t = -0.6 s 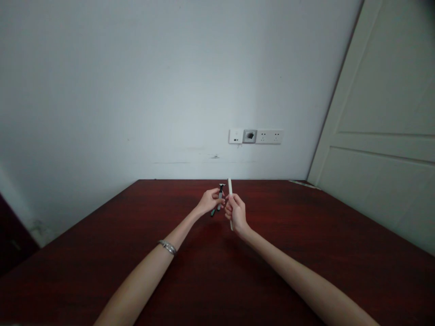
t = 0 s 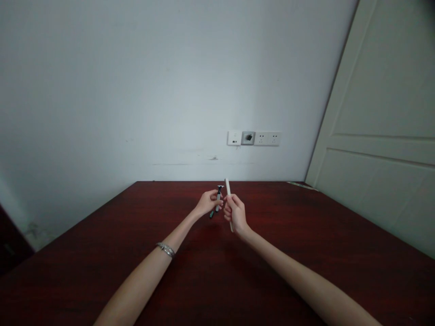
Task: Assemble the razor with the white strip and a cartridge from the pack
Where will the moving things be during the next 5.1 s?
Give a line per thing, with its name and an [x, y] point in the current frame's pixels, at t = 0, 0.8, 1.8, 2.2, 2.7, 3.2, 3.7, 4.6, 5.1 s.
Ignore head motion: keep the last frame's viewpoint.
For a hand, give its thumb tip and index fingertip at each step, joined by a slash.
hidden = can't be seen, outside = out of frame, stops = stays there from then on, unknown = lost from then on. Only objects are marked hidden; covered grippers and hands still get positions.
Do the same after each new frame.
white strip-like toothbrush: [230, 205] [226, 209] [236, 193] [238, 197] [240, 194] [241, 193] [242, 193] stops
left hand: [224, 202]/[222, 197] [224, 203]/[222, 200] [220, 196]/[220, 196] [219, 196]/[222, 196] [218, 195]/[221, 194] [216, 195]/[221, 193] [218, 197]/[224, 196] [213, 194]/[218, 193] [213, 195]/[220, 194]
right hand: [227, 196]/[227, 202] [224, 201]/[225, 208] [233, 189]/[230, 192] [231, 192]/[232, 201] [233, 192]/[236, 199] [234, 193]/[236, 199] [233, 193]/[239, 201] [239, 194]/[243, 200] [236, 194]/[238, 200]

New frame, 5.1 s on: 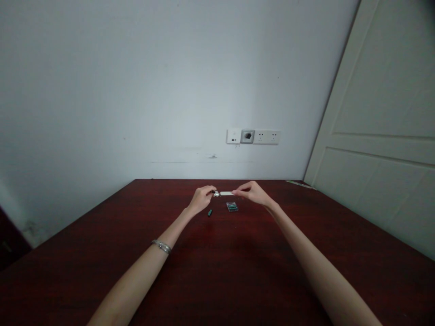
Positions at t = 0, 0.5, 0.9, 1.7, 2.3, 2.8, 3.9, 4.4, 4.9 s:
gray and black razor handle: [211, 193] [210, 192] [211, 191] [210, 191] [212, 191] [218, 198] stops
white strip-like toothbrush: [242, 193] [242, 193] [237, 194] [243, 191] [245, 189] [237, 183] stops
left hand: [211, 193]/[218, 192] [209, 192]/[216, 191] [211, 193]/[218, 191] [208, 191]/[215, 190] [216, 193]/[215, 190] [224, 199]/[221, 199] stops
right hand: [234, 193]/[236, 198] [233, 193]/[234, 197] [229, 193]/[230, 197] [234, 190]/[235, 193] [239, 187]/[239, 193] [226, 180]/[230, 184] [230, 181]/[235, 187] stops

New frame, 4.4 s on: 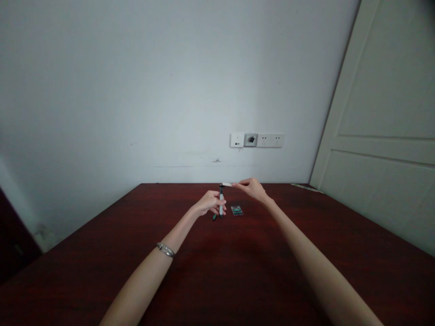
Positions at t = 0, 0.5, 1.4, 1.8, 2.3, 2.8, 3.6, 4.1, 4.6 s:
white strip-like toothbrush: [243, 187] [243, 188] [240, 187] [242, 187] [245, 189] [239, 199] stops
right hand: [234, 184]/[239, 191] [232, 185]/[239, 192] [231, 184]/[237, 191] [232, 183]/[237, 189] [239, 184]/[240, 192] [235, 195]/[231, 188] stops

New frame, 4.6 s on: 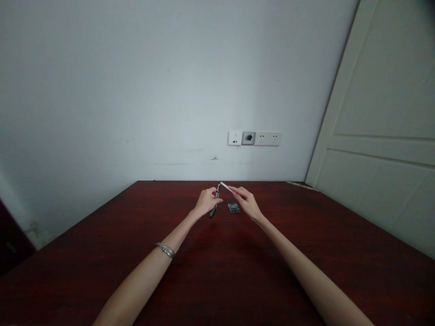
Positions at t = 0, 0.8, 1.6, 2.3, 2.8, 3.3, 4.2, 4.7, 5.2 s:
left hand: [223, 201]/[219, 198] [215, 195]/[221, 195] [212, 195]/[219, 196] [212, 194]/[219, 195] [211, 193]/[218, 193] [219, 206]/[216, 205] stops
right hand: [235, 192]/[230, 187] [231, 198]/[231, 201] [231, 200]/[232, 203] [230, 200]/[231, 203] [233, 199]/[234, 202] [231, 189]/[232, 194] stops

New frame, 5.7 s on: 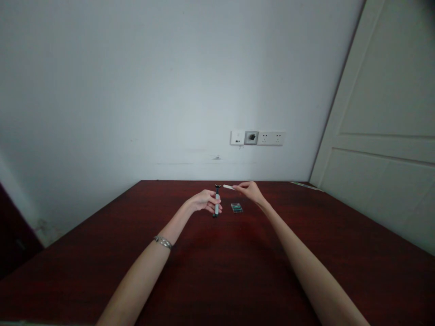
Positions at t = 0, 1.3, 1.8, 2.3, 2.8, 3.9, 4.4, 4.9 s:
gray and black razor handle: [217, 201] [217, 197] [217, 195] [217, 197] [219, 197] [215, 194] stops
white strip-like toothbrush: [242, 190] [229, 203] [226, 208] [227, 205] [228, 203] [243, 193] [239, 197] [242, 198]
left hand: [223, 204]/[219, 201] [221, 198]/[222, 195] [221, 198]/[221, 195] [222, 198]/[223, 194] [222, 199]/[224, 194] [218, 195]/[224, 194] stops
right hand: [234, 186]/[237, 193] [225, 192]/[226, 195] [223, 194]/[225, 198] [222, 193]/[224, 197] [224, 193]/[225, 197] [235, 195]/[235, 199] stops

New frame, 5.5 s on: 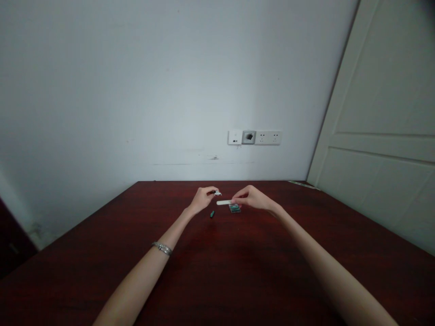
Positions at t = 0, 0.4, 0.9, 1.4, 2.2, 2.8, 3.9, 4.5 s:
gray and black razor handle: [213, 192] [222, 199] [223, 198] [222, 198] [222, 198] stops
white strip-like toothbrush: [240, 201] [243, 184] [241, 181] [241, 181] [243, 181] [241, 189] [235, 201] [232, 203]
left hand: [216, 195]/[220, 194] [226, 200]/[225, 199] [227, 196]/[225, 196] [227, 197]/[225, 197] [225, 197]/[224, 197] stops
right hand: [233, 200]/[233, 204] [235, 182]/[236, 187] [232, 180]/[234, 184] [232, 180]/[234, 185] [234, 178]/[236, 183] [236, 182]/[235, 188] [228, 191]/[229, 194] [228, 193]/[228, 194]

